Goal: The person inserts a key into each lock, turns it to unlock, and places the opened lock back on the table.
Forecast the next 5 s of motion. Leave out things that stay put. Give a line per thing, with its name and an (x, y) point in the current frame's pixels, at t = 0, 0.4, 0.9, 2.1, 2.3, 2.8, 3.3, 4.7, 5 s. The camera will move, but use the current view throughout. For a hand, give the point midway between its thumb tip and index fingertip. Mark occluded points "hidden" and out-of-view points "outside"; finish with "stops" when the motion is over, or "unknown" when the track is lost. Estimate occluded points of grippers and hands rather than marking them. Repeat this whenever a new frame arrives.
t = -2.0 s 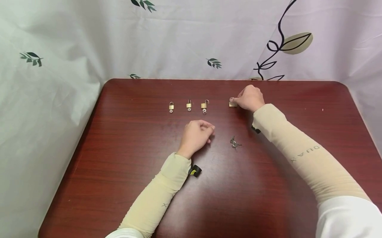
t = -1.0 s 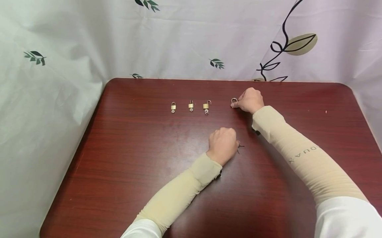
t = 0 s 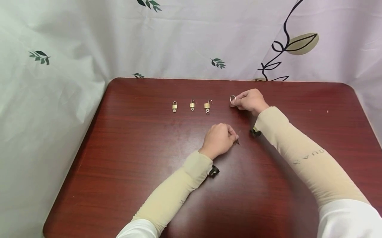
large brass padlock: (233, 102) (230, 101) (227, 107) (224, 110) stops
bunch of silver keys: (237, 139) (231, 123) (227, 121) (224, 120) (224, 122) (223, 122) (223, 120) (221, 117) (220, 117)
left hand: (236, 138) (230, 127) (225, 121) (222, 121) stops
right hand: (230, 102) (229, 99) (227, 106) (224, 111) (224, 113) (223, 114) (224, 111) (221, 110) (221, 112)

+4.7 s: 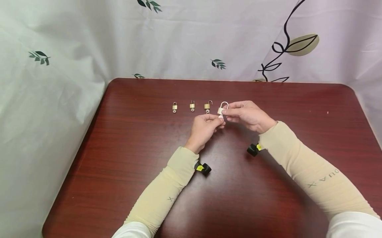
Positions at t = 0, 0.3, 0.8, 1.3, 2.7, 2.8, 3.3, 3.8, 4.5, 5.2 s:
large brass padlock: (221, 110) (222, 111) (221, 112) (221, 113) (224, 113) (224, 113) (227, 111) (230, 111) (230, 107) (228, 107)
bunch of silver keys: (221, 118) (220, 118) (220, 119) (220, 119) (223, 121) (224, 121) (228, 119) stops
left hand: (221, 120) (221, 120) (220, 122) (220, 122) (221, 121) (222, 121) (223, 123) (221, 124) (214, 122) (210, 121)
right hand: (222, 111) (221, 112) (220, 114) (220, 115) (224, 113) (224, 113) (226, 110) (229, 109) stops

